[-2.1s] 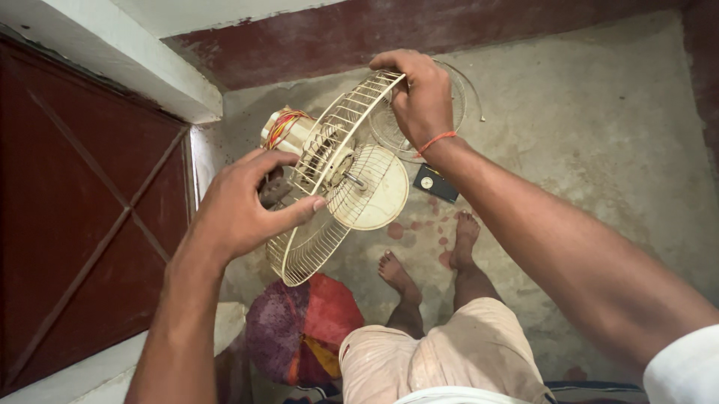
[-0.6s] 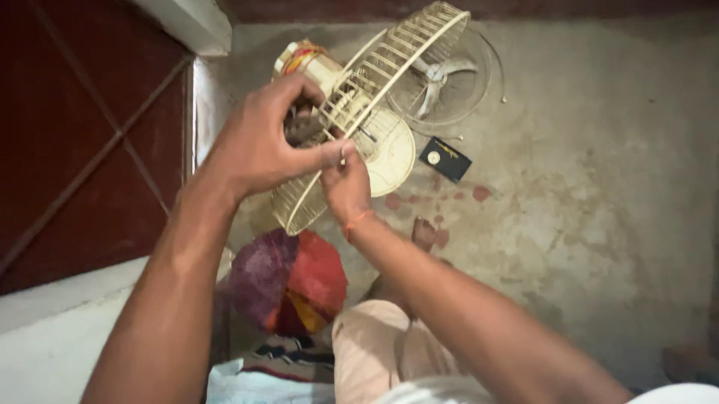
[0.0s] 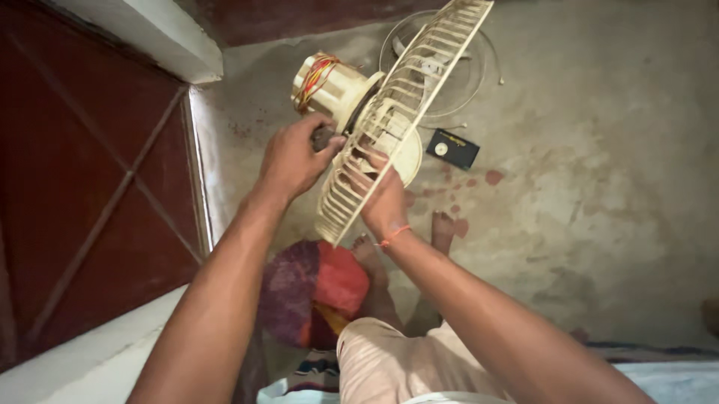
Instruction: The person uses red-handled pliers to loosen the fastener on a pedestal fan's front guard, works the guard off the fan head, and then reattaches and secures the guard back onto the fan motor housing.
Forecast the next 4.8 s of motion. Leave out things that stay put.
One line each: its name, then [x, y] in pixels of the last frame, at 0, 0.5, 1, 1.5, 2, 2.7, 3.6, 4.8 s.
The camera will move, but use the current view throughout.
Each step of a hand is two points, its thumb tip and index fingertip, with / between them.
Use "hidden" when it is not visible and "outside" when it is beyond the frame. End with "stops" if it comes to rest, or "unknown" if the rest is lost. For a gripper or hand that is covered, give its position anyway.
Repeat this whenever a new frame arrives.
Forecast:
cream wire fan guard: [395, 118] [403, 121] [407, 125] [398, 125] [392, 122] [411, 125] [420, 128] [412, 128]
red-handled pliers: [320, 140] [296, 159] [300, 154] [294, 154] [297, 150] [301, 157] [313, 160] [311, 160]
left hand: [340, 142]/[329, 124] [345, 146]/[336, 127] [355, 143]/[336, 133] [347, 142]/[333, 133] [345, 139]/[328, 131] [359, 141]/[342, 130] [363, 146]/[349, 132] [361, 141]/[343, 137]
right hand: [349, 166]/[347, 148] [359, 169]/[358, 153] [379, 167]/[374, 148] [343, 177]/[349, 149] [343, 180]/[349, 153] [363, 163]/[364, 140] [380, 181]/[390, 153] [382, 171]/[374, 154]

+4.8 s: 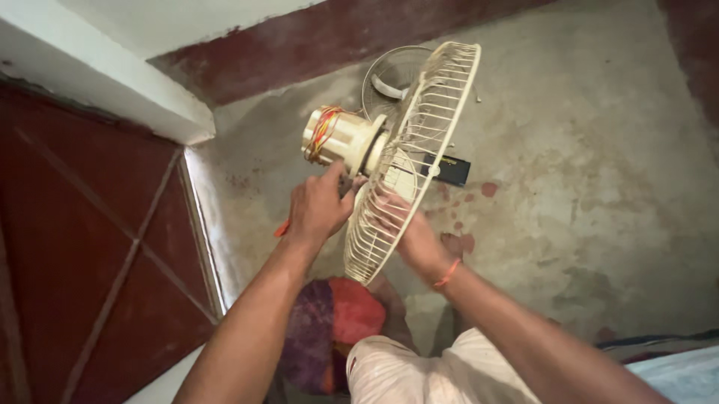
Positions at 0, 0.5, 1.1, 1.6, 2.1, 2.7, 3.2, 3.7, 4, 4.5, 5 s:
cream wire fan guard: [407, 159] [362, 150] [358, 168] [362, 174] [374, 171] [371, 170] [369, 165] [365, 164] [362, 159] [362, 154] [373, 151]
red-handled pliers: [315, 205] [313, 200] [311, 193] [318, 196] [321, 194] [318, 191] [321, 187] [314, 191] [287, 242] stops
left hand: [360, 179]/[342, 178] [333, 192]/[327, 176] [335, 193]/[324, 178] [345, 190]/[332, 183] [349, 186]/[334, 185] [344, 186]/[331, 183] [348, 185]/[332, 181] [344, 190]/[333, 184] [342, 191]/[341, 184] [338, 184]/[329, 184] [342, 184]/[330, 184]
right hand: [386, 204]/[373, 189] [333, 241]/[340, 200] [343, 242]/[343, 202] [343, 234]/[346, 200] [331, 275]/[334, 250] [333, 281]/[337, 262] [335, 282]/[337, 253] [330, 284]/[329, 257] [323, 283]/[323, 249] [329, 281]/[332, 225] [332, 278]/[338, 222]

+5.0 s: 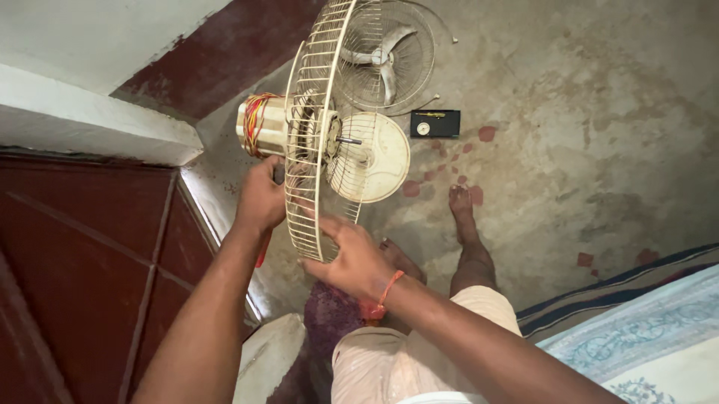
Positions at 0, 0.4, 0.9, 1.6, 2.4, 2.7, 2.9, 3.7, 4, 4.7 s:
cream wire fan guard: [322, 129] [336, 120] [335, 117] [327, 119] [336, 122] [327, 127] [323, 130] [321, 125] stops
red-handled pliers: [265, 236] [295, 173] hidden hidden hidden [291, 172] [289, 174] [270, 232] stops
left hand: [305, 169]/[297, 172] [319, 168]/[306, 162] [299, 162]/[307, 163] [300, 165]/[304, 161] [316, 178]/[310, 170] [319, 170]/[307, 163] [315, 163]/[309, 164] [309, 170]/[303, 163] [302, 164]/[305, 167] [295, 168]/[301, 173]
right hand: [303, 263]/[298, 208] [326, 253]/[311, 177] [288, 247]/[303, 171] [294, 246]/[298, 187] [307, 255]/[308, 199] [308, 249]/[306, 199] [298, 246]/[300, 200] [295, 244]/[293, 203] [292, 244]/[288, 194] [282, 245]/[279, 188]

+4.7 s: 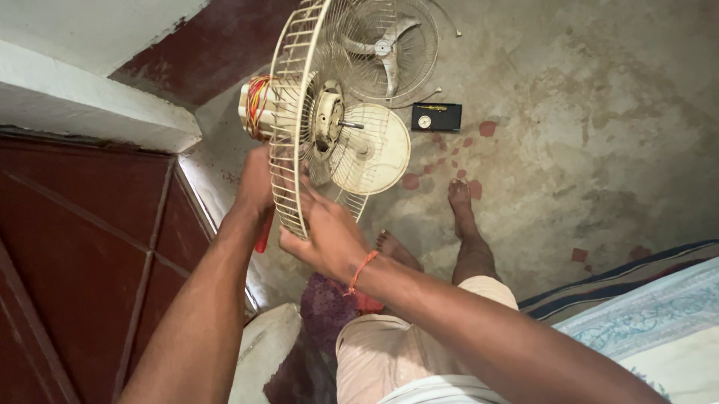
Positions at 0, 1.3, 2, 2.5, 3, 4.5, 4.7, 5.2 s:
cream wire fan guard: [318, 114] [339, 104] [343, 99] [349, 102] [349, 109] [339, 117] [327, 116] [334, 114]
red-handled pliers: [265, 224] [279, 222] [280, 214] [280, 213] [281, 215] hidden [249, 180] [265, 91]
left hand: [294, 157]/[300, 162] [309, 150]/[313, 153] [316, 152]/[309, 148] [317, 148]/[306, 153] [317, 149]/[306, 159] [296, 140]/[284, 133] [247, 72]/[267, 112] [317, 93]/[269, 97]
right hand: [281, 233]/[279, 176] [301, 229]/[306, 167] [313, 219]/[313, 175] [325, 228]/[324, 181] [339, 248]/[329, 192] [365, 259]/[330, 214] [362, 263]/[324, 217] [368, 261]/[327, 219]

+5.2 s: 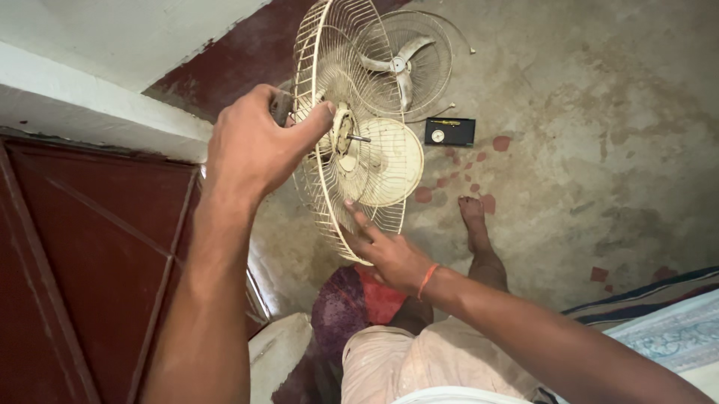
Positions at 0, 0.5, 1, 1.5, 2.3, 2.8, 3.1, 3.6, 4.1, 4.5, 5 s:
red-handled pliers: [281, 108] [274, 107] [268, 187] [280, 209] [278, 215] [279, 209] [278, 207] [281, 206] [284, 206] [287, 203] [278, 197]
left hand: [328, 110]/[285, 114] [307, 99]/[281, 112] [276, 105]/[287, 117] [292, 140]/[300, 132] [306, 143]/[309, 155] [305, 148]/[306, 151] [308, 147]/[306, 151] [312, 144]/[304, 155] [315, 148]/[313, 153] [313, 140]/[313, 155] [282, 113]/[290, 133]
right hand: [377, 272]/[337, 229] [302, 247]/[332, 168] [310, 246]/[298, 179] [296, 250]/[299, 189] [306, 253]/[292, 199] [310, 259]/[301, 203] [313, 256]/[302, 205] [316, 256]/[320, 202] [327, 253]/[317, 202] [347, 249]/[334, 205] [360, 254]/[338, 216]

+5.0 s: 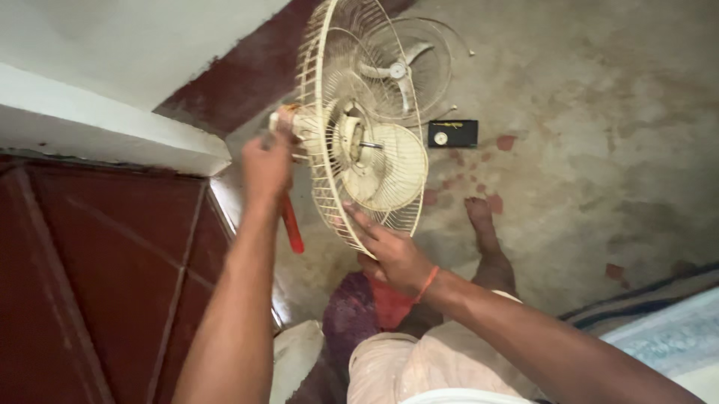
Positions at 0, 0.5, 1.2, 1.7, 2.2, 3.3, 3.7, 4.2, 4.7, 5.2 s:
cream wire fan guard: [357, 129] [356, 121] [370, 127] [357, 132] [345, 124] [345, 128] [342, 130] [345, 130] stops
red-handled pliers: [284, 204] [302, 99] [293, 152] [302, 151] [263, 196] [287, 205] [284, 204] [288, 202] [290, 202] [298, 201]
left hand: [285, 123]/[294, 141] [338, 96]/[305, 104] [331, 132]/[288, 138] [329, 137]/[295, 142] [281, 121]/[281, 123] [314, 147]/[308, 145] [312, 147]/[299, 148] [317, 141]/[303, 151] [320, 143]/[311, 146] [325, 142]/[314, 148]
right hand: [366, 258]/[343, 220] [360, 269]/[343, 213] [311, 231]/[317, 173] [309, 265]/[329, 202] [319, 250]/[315, 195] [325, 251]/[319, 206] [318, 248]/[310, 195] [319, 245]/[314, 206] [323, 245]/[316, 198] [329, 240]/[321, 194]

